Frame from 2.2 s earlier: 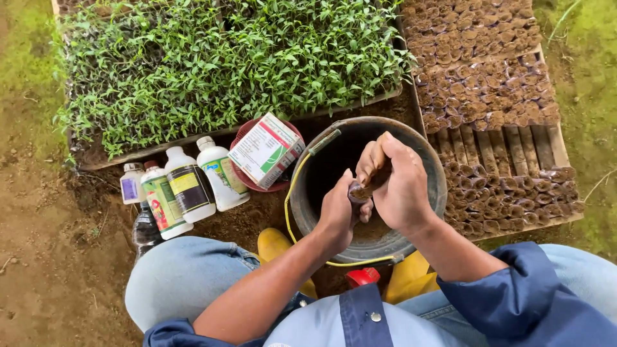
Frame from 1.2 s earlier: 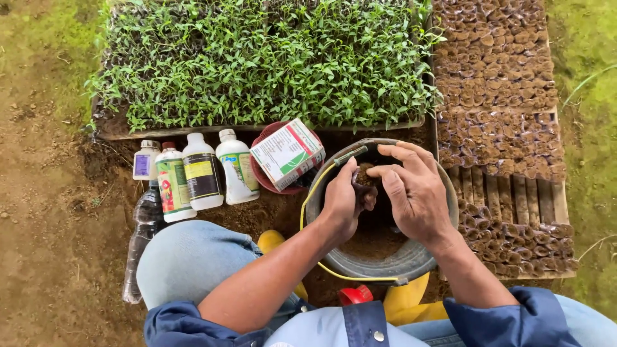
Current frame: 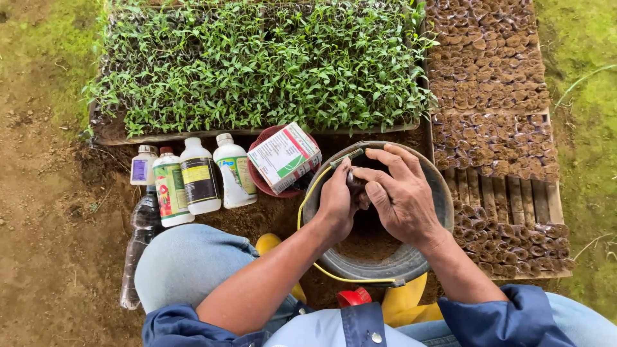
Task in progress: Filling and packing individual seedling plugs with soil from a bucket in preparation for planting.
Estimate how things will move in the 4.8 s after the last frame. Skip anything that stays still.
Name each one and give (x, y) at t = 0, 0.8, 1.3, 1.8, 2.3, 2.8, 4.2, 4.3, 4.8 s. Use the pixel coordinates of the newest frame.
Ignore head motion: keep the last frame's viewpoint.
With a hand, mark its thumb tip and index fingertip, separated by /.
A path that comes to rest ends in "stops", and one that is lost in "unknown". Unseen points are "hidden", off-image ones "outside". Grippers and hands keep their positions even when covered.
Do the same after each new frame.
small plastic seedling bag: (356, 183) (357, 182) (353, 179) (349, 181) (365, 193) (378, 204) (594, 212) (590, 211) (554, 211)
left hand: (348, 160)/(365, 176) (346, 159)/(368, 175) (341, 158)/(363, 173) (339, 160)/(359, 173) (341, 168)/(372, 171) (354, 176)/(394, 183) (346, 193)/(334, 156) stops
right hand: (369, 179)/(353, 169) (374, 181)/(360, 166) (366, 188)/(353, 172) (356, 192)/(348, 176) (356, 208)/(365, 171) (371, 216)/(381, 186) (577, 214)/(574, 206) (575, 213)/(576, 207) (550, 210)/(551, 206)

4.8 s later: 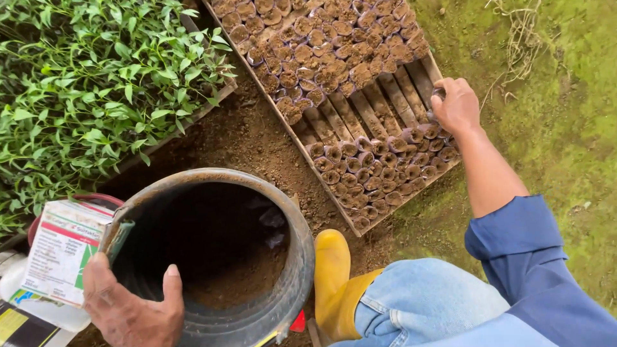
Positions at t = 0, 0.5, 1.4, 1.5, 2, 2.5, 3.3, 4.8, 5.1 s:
small plastic seedling bag: (438, 97) (437, 106) (433, 114) stops
small plastic seedling bag: hidden hidden hidden hidden hidden (181, 293) (175, 285) (149, 302) (151, 303)
left hand: (171, 270)/(98, 256) (171, 267)/(99, 255) (178, 276)/(109, 247) (172, 283)/(116, 249) (163, 346)/(135, 301) (175, 315)/(182, 292) (155, 312)/(152, 297) (139, 298)/(146, 287) (117, 324)/(147, 295)
right hand: (436, 94)/(436, 87) (437, 99)/(441, 93) (292, 175)/(287, 175) (255, 226)/(255, 224) (279, 211)/(282, 210) (182, 292)/(180, 291) (184, 281)/(191, 278) (148, 293)/(151, 296) (155, 287)/(155, 288)

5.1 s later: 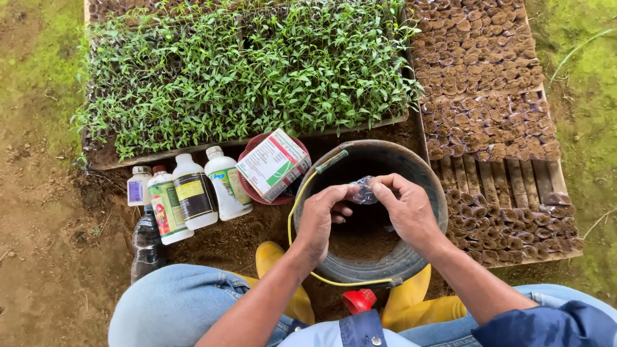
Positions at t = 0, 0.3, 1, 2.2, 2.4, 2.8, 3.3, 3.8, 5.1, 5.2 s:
small plastic seedling bag: (362, 191) (358, 190) (338, 166) (333, 174) (329, 172) (328, 177) (339, 176) (336, 173) (355, 199) (358, 202)
left hand: (344, 190)/(358, 187) (344, 189)/(359, 181) (342, 179)/(339, 164) (343, 196)/(337, 175) (335, 192)/(332, 172) (335, 197)/(332, 177) (345, 214)/(336, 170) (331, 214)/(334, 167) (345, 216)/(357, 205) (349, 219)/(359, 208)
right hand: (373, 182)/(367, 184) (371, 184)/(365, 187) (367, 205)/(368, 183) (340, 227)/(339, 220) (354, 192)/(348, 201) (372, 179)/(360, 188) (363, 180)/(354, 186) (364, 181)/(353, 187) (388, 157)/(375, 167) (386, 156)/(373, 168)

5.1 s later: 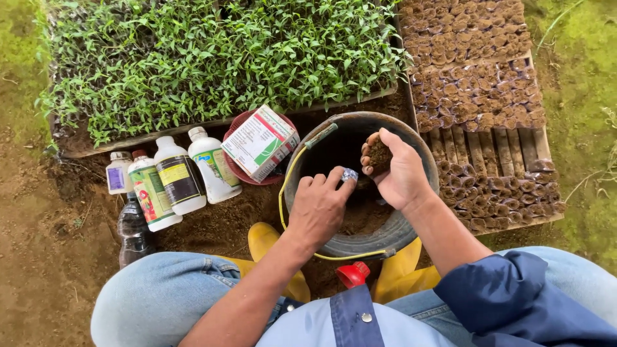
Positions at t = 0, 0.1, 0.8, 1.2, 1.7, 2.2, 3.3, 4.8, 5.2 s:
small plastic seedling bag: (349, 175) (352, 178) (353, 182) (352, 183) (352, 183) (343, 177) (338, 170) (309, 172) (314, 167)
left hand: (339, 194)/(351, 181) (343, 197)/(353, 185) (347, 199)/(355, 191) (347, 199)/(354, 191) (345, 197)/(352, 191) (339, 193)/(341, 181) (311, 160)/(324, 165) (288, 147)/(323, 160) (297, 149)/(323, 163)
right hand: (381, 130)/(368, 142) (380, 129)/(366, 142) (373, 137)/(366, 160) (371, 144)/(367, 164) (369, 148)/(350, 145) (360, 177)/(342, 178) (336, 174)/(332, 156) (344, 191)/(337, 174) (340, 231)/(343, 216)

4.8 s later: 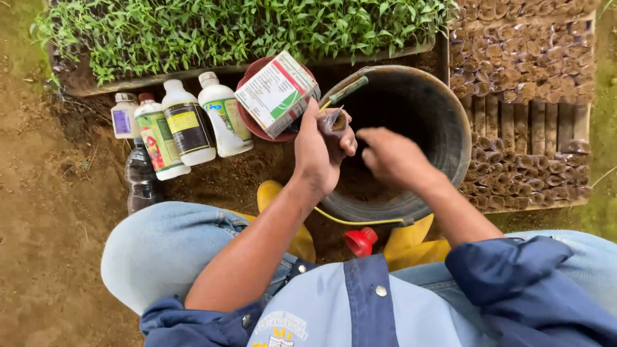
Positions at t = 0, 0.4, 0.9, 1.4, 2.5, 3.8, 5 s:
small plastic seedling bag: (333, 128) (339, 123) (340, 135) (368, 158) (356, 137) (358, 142) (372, 153)
left hand: (312, 98)/(350, 117) (322, 101)/(350, 120) (324, 108)/(352, 128) (358, 127)/(380, 151) (345, 113)/(370, 130) (350, 112)/(375, 135) (366, 122)/(377, 145)
right hand: (365, 154)/(359, 134) (354, 196)/(358, 180) (363, 126)/(365, 147) (429, 83)/(414, 120) (372, 129)/(356, 124) (375, 137)/(370, 149) (426, 94)/(416, 139)

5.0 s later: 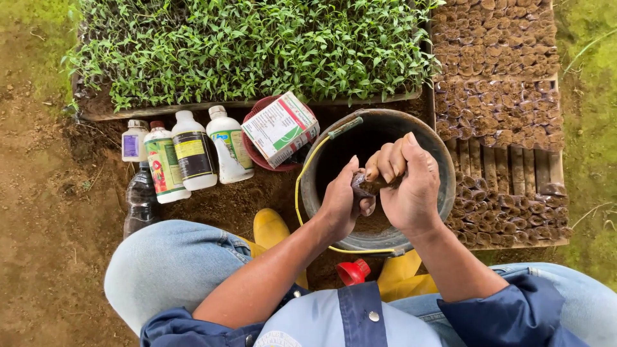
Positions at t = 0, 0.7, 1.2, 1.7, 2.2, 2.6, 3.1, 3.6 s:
small plastic seedling bag: (363, 186) (355, 175) (348, 170) (353, 172) (346, 136) (352, 118) (360, 120) (362, 116)
left hand: (358, 158)/(368, 179) (346, 145)/(368, 167) (341, 143)/(354, 165) (341, 142)/(367, 170) (325, 99)/(364, 129) (338, 81)/(366, 115) (349, 86)/(374, 110) (353, 85)/(373, 110)
right hand: (409, 137)/(401, 175) (419, 162)/(378, 145) (359, 212)/(344, 175) (364, 235)/(347, 189) (404, 155)/(387, 137) (409, 136)/(397, 128) (404, 119)/(367, 105) (398, 118)/(364, 100)

